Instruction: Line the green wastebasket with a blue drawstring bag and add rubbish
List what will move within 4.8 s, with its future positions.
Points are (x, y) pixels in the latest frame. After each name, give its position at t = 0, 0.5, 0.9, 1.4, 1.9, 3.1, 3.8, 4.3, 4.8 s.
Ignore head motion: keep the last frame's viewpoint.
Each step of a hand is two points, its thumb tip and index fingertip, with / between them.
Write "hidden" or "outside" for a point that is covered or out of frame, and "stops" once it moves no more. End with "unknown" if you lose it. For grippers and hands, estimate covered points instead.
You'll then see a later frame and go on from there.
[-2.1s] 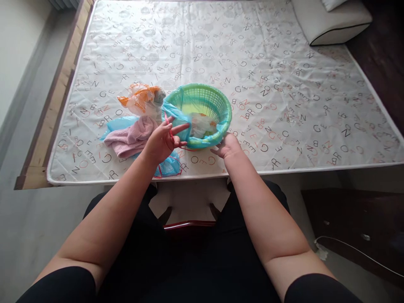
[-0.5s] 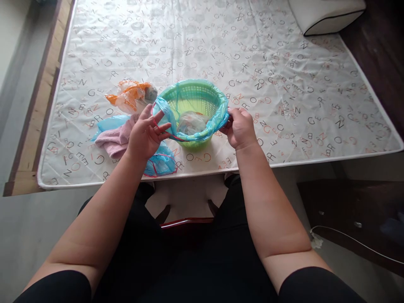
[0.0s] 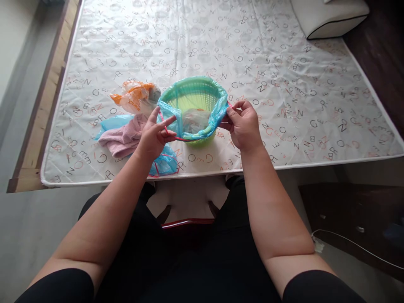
green plastic wastebasket: (193, 109) (198, 107) (200, 116) (187, 119) (187, 122) (196, 116) (192, 96) stops
blue drawstring bag with rubbish: (193, 115) (198, 114) (200, 121) (189, 123) (189, 124) (196, 115) (192, 99) (189, 107) (186, 107)
left hand: (165, 122)/(158, 106) (163, 119)/(166, 108) (156, 117)/(160, 109) (168, 119)/(167, 106) (188, 142)/(200, 134) (165, 124)/(174, 128) (157, 120)/(159, 124) (118, 104)/(124, 106) unknown
right hand: (226, 102)/(233, 107) (242, 103)/(245, 103) (239, 111)/(240, 111) (221, 107)/(227, 108) (220, 114)/(216, 115) (230, 104)/(224, 108) (241, 102)/(233, 101) (271, 93)/(260, 99) (257, 89)/(244, 88)

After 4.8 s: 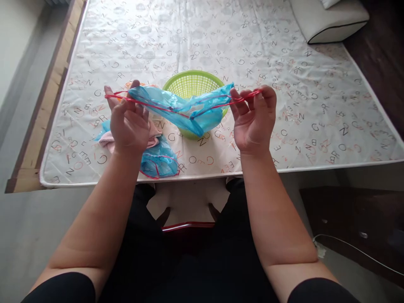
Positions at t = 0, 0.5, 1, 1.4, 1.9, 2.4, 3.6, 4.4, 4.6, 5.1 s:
blue drawstring bag with rubbish: (188, 109) (190, 113) (192, 117) (196, 120) (192, 120) (193, 120) stops
right hand: (260, 92)/(247, 91) (199, 115)/(196, 114) (195, 124)/(198, 127) (232, 96)/(217, 104) (223, 94)/(209, 120) (236, 88)/(213, 116) (189, 132)/(191, 137) (193, 140)/(190, 139) (194, 139)/(192, 137) (193, 137)/(196, 138)

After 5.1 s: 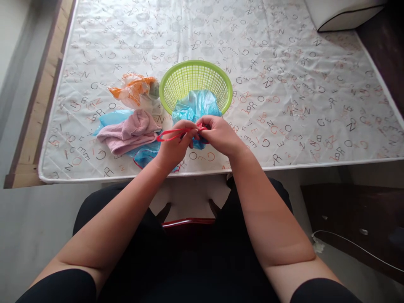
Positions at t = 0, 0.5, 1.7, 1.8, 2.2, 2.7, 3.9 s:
left hand: (199, 130)/(198, 133) (203, 137)/(201, 140) (196, 128)/(192, 133) (195, 128)/(191, 133) (190, 125)/(187, 130) (180, 120)/(176, 125) (177, 136)/(175, 136)
right hand: (193, 131)/(197, 133) (199, 139)/(206, 138) (210, 104)/(213, 102) (211, 102)/(214, 100) (225, 94)/(226, 97) (231, 93)/(229, 98) (201, 134)/(194, 127)

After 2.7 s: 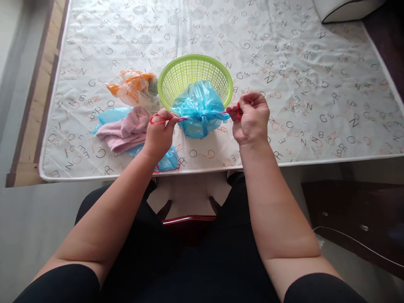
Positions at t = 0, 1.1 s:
left hand: (180, 117)/(175, 122) (177, 134)/(175, 133)
right hand: (232, 88)/(230, 93) (201, 131)/(194, 125)

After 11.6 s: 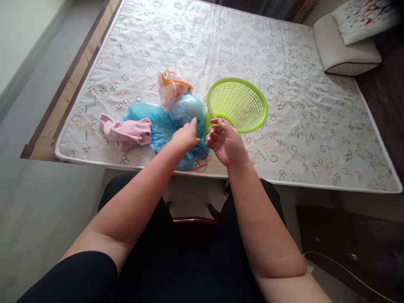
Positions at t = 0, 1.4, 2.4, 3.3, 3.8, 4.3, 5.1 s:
empty blue drawstring bag: hidden (180, 133) (204, 125) (230, 102) (228, 111) (229, 113) (229, 119)
right hand: (214, 115)/(210, 120) (192, 131)/(193, 125) (232, 108)/(232, 103) (243, 112)/(253, 99) (258, 111)/(260, 107) (262, 115)/(268, 114) (263, 123)/(267, 124)

